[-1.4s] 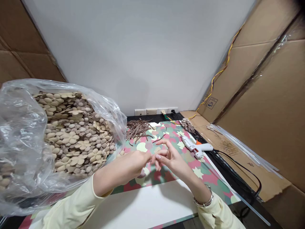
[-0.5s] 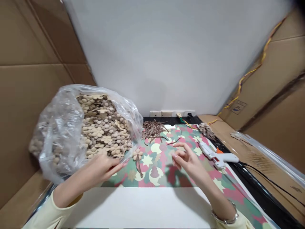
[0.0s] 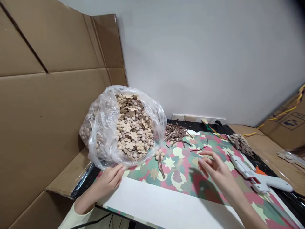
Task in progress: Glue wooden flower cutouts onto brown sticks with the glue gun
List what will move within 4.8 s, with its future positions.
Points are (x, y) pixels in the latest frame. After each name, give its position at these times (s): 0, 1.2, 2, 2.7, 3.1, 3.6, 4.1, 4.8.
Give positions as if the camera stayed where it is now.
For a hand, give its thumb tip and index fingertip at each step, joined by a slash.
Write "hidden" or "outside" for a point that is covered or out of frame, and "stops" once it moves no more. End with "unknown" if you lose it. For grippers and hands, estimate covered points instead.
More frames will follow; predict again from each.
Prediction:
white hot glue gun: (256, 179) (256, 179) (256, 179) (256, 179) (256, 179) (256, 179) (242, 174) (218, 165)
wooden flower cutout: hidden hidden hidden hidden hidden hidden (152, 130) (171, 148)
left hand: (124, 168)/(119, 180) (138, 179)/(134, 198) (125, 174)/(128, 183) (114, 198)/(119, 152) (122, 137)/(128, 134) (144, 134)/(143, 134) (157, 131)/(154, 129) (172, 144)/(172, 145)
right hand: (200, 157)/(199, 156) (147, 171)/(151, 186) (132, 185)/(129, 193) (113, 185)/(108, 170) (181, 198)/(182, 222) unknown

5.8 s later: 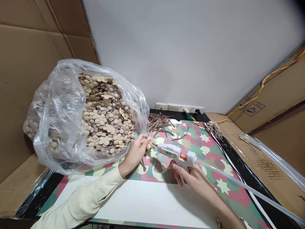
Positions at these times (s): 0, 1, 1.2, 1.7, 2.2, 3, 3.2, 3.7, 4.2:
white hot glue gun: (178, 156) (227, 145) (230, 147) (233, 148) (267, 152) (195, 160) (193, 160) (191, 161) (189, 161)
wooden flower cutout: (151, 143) (159, 124) (159, 118) (164, 126) (159, 116) (159, 142) stops
small bunch of brown sticks: hidden hidden (168, 117) (172, 121) (169, 145) stops
left hand: (151, 139)/(152, 140) (162, 121)/(161, 123) (162, 115)/(161, 118) (167, 124)/(164, 125) (159, 111)/(158, 113) (159, 138)/(158, 139) (160, 139)/(159, 140) (160, 137)/(159, 144) (161, 138)/(158, 145)
right hand: (175, 165)/(184, 187) (211, 149)/(201, 147) (213, 149)/(202, 147) (214, 150)/(204, 149) (243, 152)/(230, 150) (189, 169)/(188, 189) (187, 168)/(189, 191) (185, 168)/(189, 187) (184, 168)/(191, 189)

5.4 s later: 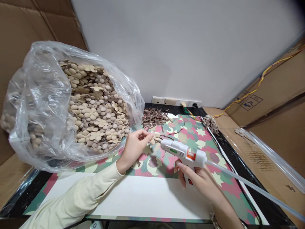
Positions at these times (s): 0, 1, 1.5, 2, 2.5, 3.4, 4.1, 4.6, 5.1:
white hot glue gun: (183, 155) (184, 156) (185, 156) (195, 154) (187, 155) (187, 155) (187, 155) (188, 155) (201, 145)
left hand: (154, 133)/(153, 140) (153, 132)/(152, 137) (153, 132)/(152, 137) (154, 133)/(152, 137) (155, 136)/(154, 140) (154, 135)/(152, 139) (153, 134)/(151, 138) (154, 134)/(151, 138) (149, 130)/(146, 133)
right hand: (179, 162)/(187, 188) (179, 163)/(187, 185) (180, 163)/(189, 185) (189, 162)/(186, 176) (181, 162)/(192, 187) (181, 163)/(192, 187) stops

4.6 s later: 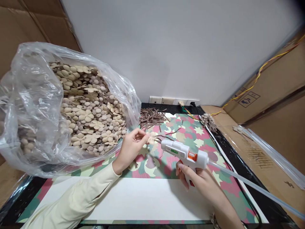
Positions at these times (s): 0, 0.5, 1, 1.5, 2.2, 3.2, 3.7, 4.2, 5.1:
white hot glue gun: (185, 155) (199, 144) (208, 137) (211, 139) stops
wooden flower cutout: (151, 138) (146, 135) (139, 131) (139, 131) (138, 130) (156, 157) (156, 155) (155, 151) (157, 147)
small bunch of brown sticks: (157, 139) (157, 139) (157, 139) (153, 138) (146, 139) (156, 146) (157, 140) (159, 138) (158, 159)
left hand: (150, 135)/(147, 139) (145, 130)/(143, 134) (139, 126)/(138, 129) (139, 126)/(138, 130) (138, 126)/(137, 130) (159, 152)/(157, 155) (159, 149)/(156, 153) (156, 145)/(154, 148) (159, 146)/(160, 144)

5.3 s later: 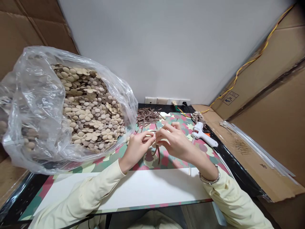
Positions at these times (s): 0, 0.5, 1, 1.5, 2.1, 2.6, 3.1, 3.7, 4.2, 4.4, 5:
wooden flower cutout: (154, 139) (154, 137) (153, 135) (152, 137) (152, 137) (151, 136) (149, 135) (153, 141) stops
small bunch of brown sticks: (158, 151) (157, 151) (157, 147) (155, 145) (156, 146) (155, 143) (156, 142) (156, 147) stops
left hand: (156, 138)/(157, 138) (157, 138)/(159, 137) (155, 135)/(154, 135) (153, 134)/(152, 133) (154, 136)/(152, 136) (153, 136)/(149, 136) (151, 134)/(149, 133) (155, 139)/(153, 140) stops
right hand: (162, 137)/(158, 140) (159, 136)/(157, 134) (160, 141)/(162, 131) (157, 144)/(157, 139) (158, 142)/(156, 141) (160, 145)/(156, 144) (163, 154)/(163, 153) (158, 143)/(154, 142) (160, 141)/(156, 142) (159, 141)/(156, 142) (158, 144)/(159, 137)

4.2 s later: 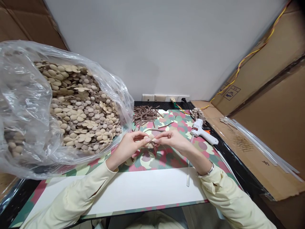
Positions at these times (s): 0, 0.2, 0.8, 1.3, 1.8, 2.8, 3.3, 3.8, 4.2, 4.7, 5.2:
wooden flower cutout: (151, 139) (151, 140) (151, 142) (152, 141) (153, 141) (152, 139) (148, 133) (146, 134) (146, 134) (145, 134) (143, 133)
small bunch of brown sticks: (154, 148) (154, 148) (154, 149) (153, 148) (154, 147) (152, 144) (151, 142) (150, 145) (147, 148) stops
left hand: (152, 138)/(151, 139) (151, 138)/(151, 139) (151, 138)/(151, 138) (152, 141)/(152, 140) (152, 141)/(151, 141) (151, 139)/(151, 138) (146, 134)/(148, 131) (146, 132)/(148, 129) (147, 132)/(147, 129) (146, 132)/(146, 129) (145, 132)/(145, 129)
right hand: (156, 141)/(153, 142) (155, 141)/(153, 142) (155, 144)/(155, 136) (156, 145)/(155, 137) (157, 145)/(155, 136) (154, 145)/(153, 139) (151, 145)/(146, 138) (154, 136)/(149, 138) (149, 148)/(148, 154) (149, 155)/(146, 156) (157, 159)/(149, 153)

